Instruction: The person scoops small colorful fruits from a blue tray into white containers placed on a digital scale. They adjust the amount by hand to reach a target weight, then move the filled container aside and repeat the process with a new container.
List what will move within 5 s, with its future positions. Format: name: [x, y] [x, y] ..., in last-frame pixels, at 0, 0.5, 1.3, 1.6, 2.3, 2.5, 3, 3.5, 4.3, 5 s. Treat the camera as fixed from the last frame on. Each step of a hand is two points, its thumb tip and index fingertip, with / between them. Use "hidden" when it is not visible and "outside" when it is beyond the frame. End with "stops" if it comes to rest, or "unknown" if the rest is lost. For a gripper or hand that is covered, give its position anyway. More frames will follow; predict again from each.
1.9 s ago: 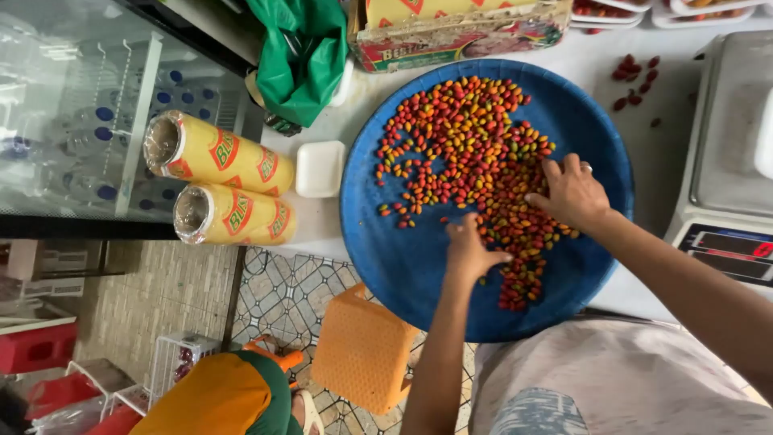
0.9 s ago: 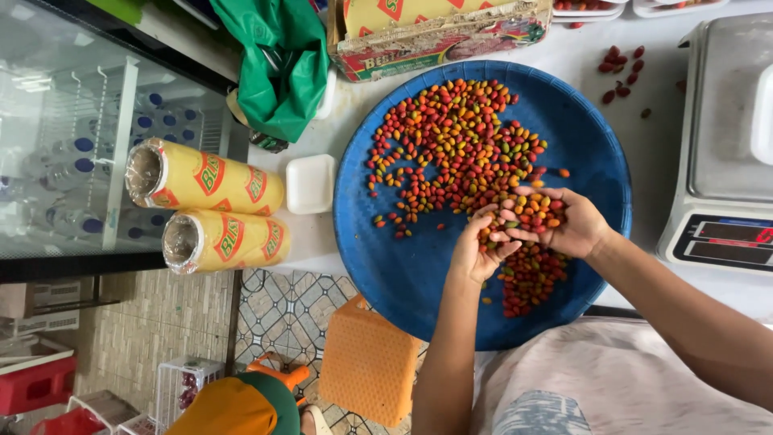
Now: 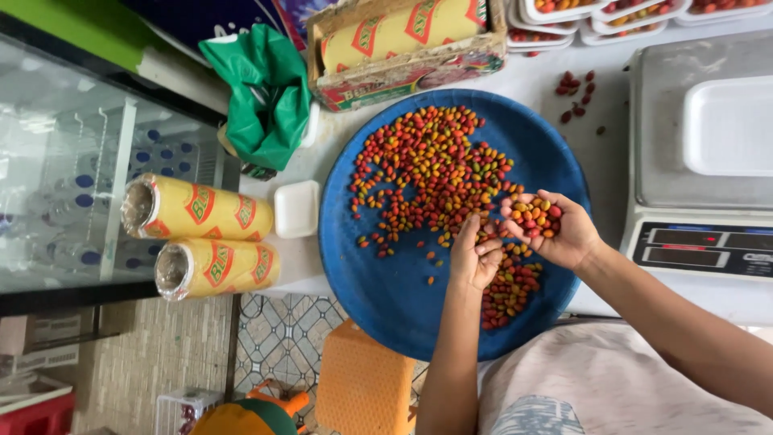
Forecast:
handful of small colorful fruits: [535, 216] [697, 143] [705, 136] [705, 136] [705, 136] [705, 136] [705, 136] hidden hidden hidden
handful of small colorful fruits: [486, 232] [574, 200] [567, 193] [543, 185] [583, 143] [665, 119] [706, 131] hidden hidden hidden
left hand: [478, 215]/[481, 222] [572, 179]/[577, 183] [559, 173]/[568, 178] [534, 168]/[543, 170] [609, 136]/[607, 137] [685, 114]/[678, 117] [749, 153]/[725, 119] [661, 83]/[674, 90] [515, 119]/[531, 108] [565, 133]/[568, 140]
right hand: [536, 184]/[516, 192] [727, 109]/[708, 110] [760, 94]/[722, 107] outside outside outside outside outside outside/[768, 114] outside

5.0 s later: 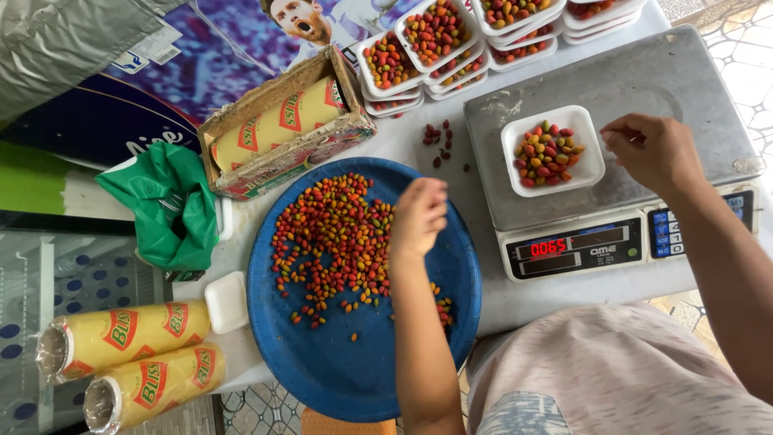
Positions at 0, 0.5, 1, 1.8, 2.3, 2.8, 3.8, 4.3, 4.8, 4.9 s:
handful of small colorful fruits: hidden hidden hidden hidden hidden [438, 296] [443, 281] [565, 130] [616, 101] [627, 93]
handful of small colorful fruits: hidden hidden hidden hidden hidden [424, 302] [405, 303] [412, 296] stops
left hand: [436, 181]/[442, 186] [557, 167]/[565, 145] [497, 169]/[497, 153] [433, 200]/[429, 191] [410, 272]/[366, 252] [430, 308]/[417, 295] [403, 287]/[414, 282] [406, 280]/[421, 278] stops
right hand: [611, 135]/[604, 138] [613, 141]/[609, 143] [614, 145]/[605, 143] [609, 140]/[604, 140] [459, 243]/[451, 228] [448, 313]/[437, 288] [432, 267]/[430, 275] [553, 137]/[562, 144] [604, 78]/[603, 96] [617, 58]/[620, 84]

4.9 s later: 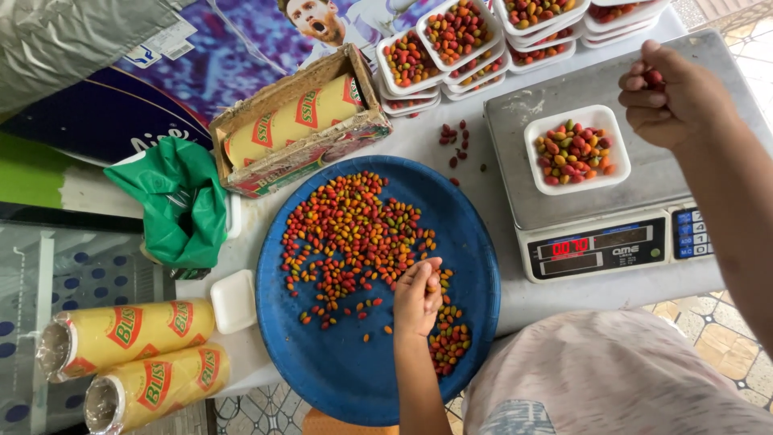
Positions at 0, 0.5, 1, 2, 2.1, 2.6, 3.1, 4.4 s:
white foam container: [577, 149] [577, 149] [577, 149] [577, 149] [577, 149] [577, 149] [577, 149] [512, 161]
handful of small colorful fruits: [432, 284] [448, 284] [466, 287] [468, 290] [469, 289] [480, 287] hidden hidden
left hand: [426, 265]/[440, 262] [438, 267]/[453, 261] [465, 272]/[474, 265] [464, 267]/[477, 274] [465, 266]/[477, 273] [470, 261]/[482, 271] [446, 267]/[451, 271] [481, 195]/[484, 191]
right hand: [643, 44]/[646, 70] [468, 275]/[461, 281] [505, 230]/[492, 222] [622, 70]/[607, 86] [620, 73]/[605, 88] [483, 270]/[469, 260] [581, 191]/[563, 186] [552, 167]/[547, 167]

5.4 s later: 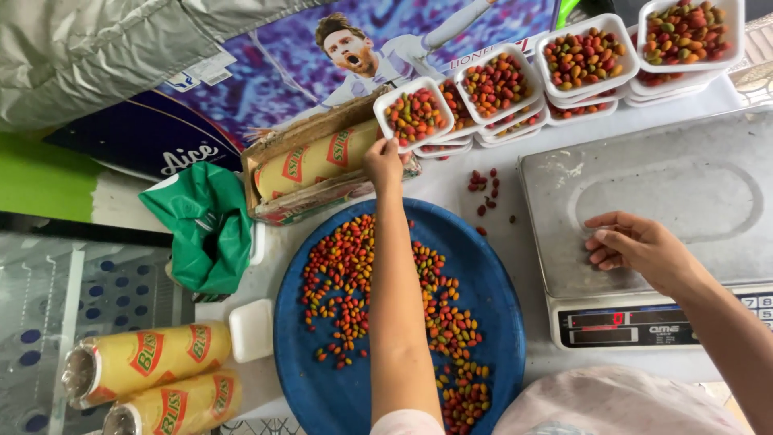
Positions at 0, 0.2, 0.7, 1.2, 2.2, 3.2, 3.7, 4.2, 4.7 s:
white foam container: [251, 330] [251, 330] [251, 330] [251, 330] [269, 307] [345, 263] [582, 232] [598, 221] [593, 229]
left hand: [394, 139]/[401, 141] [397, 130]/[399, 128] [393, 128]/[401, 134] [387, 149]/[391, 160] [274, 319]/[247, 335] [303, 259]/[301, 254] [535, 200]/[529, 193] [513, 212]/[509, 200] [349, 316]/[322, 317]
right hand: [601, 232]/[585, 229] [605, 230]/[590, 227] [603, 228]/[588, 226] [583, 251]/[586, 267] [492, 330]/[485, 333] [500, 307]/[491, 299] [618, 239]/[621, 239] [636, 211]/[643, 192] [453, 281]/[452, 249]

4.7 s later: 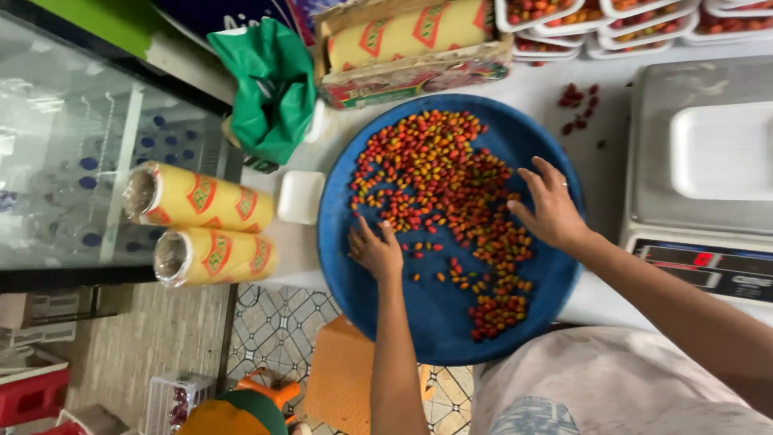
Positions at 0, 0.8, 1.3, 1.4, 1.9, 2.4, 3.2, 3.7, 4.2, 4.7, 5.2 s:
handful of small colorful fruits: hidden [497, 217] [521, 227] [524, 221] [531, 202] [521, 214] [626, 176] [700, 160] [707, 169] [707, 169] hidden
handful of small colorful fruits: hidden hidden [498, 225] [490, 219] [475, 212] [482, 219] [485, 204] [519, 188] [540, 178] [704, 143] hidden
left hand: [387, 223]/[360, 218] [488, 213]/[484, 202] [514, 213]/[511, 209] [501, 206]/[499, 200] [458, 194]/[470, 191] [472, 196]/[474, 189] [474, 182]/[489, 183] [512, 167]/[527, 173] [532, 158]/[547, 166] [730, 138]/[715, 148] [691, 124]/[702, 117]
right hand: [512, 205]/[522, 170] [491, 226]/[489, 205] [521, 201]/[513, 197] [535, 196]/[519, 193] [550, 181]/[532, 174] [523, 188]/[517, 177] [632, 136]/[611, 139] [718, 116]/[699, 131] outside outside outside

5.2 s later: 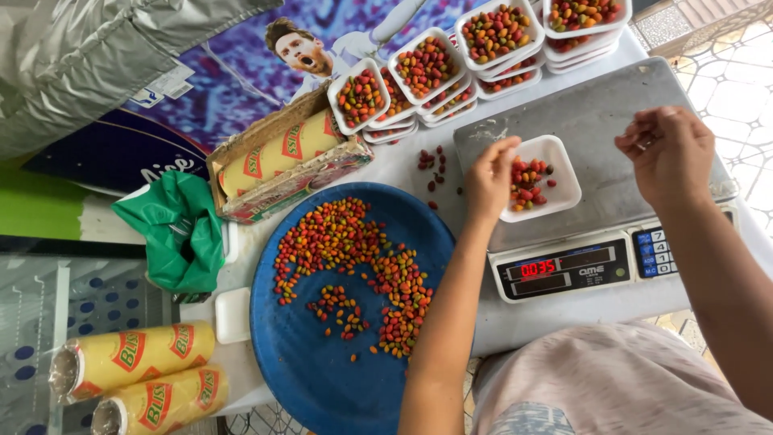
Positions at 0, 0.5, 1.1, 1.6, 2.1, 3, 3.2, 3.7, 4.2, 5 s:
left hand: [509, 150]/[517, 141] [524, 177]/[527, 155] [518, 200]/[519, 194] [519, 190]/[516, 186] [513, 180]/[510, 174] [490, 173]/[490, 164] [443, 171]/[441, 166] [446, 186]/[444, 172] [432, 190]/[427, 177] [369, 307]/[352, 300]
right hand: [656, 115]/[642, 122] [556, 162]/[545, 157] [544, 174]/[542, 163] [552, 165]/[546, 157] [538, 169]/[540, 159] [559, 162]/[556, 158] [569, 159]/[566, 157] [543, 177]/[524, 161] [546, 174]/[530, 168] [452, 268]/[450, 265]

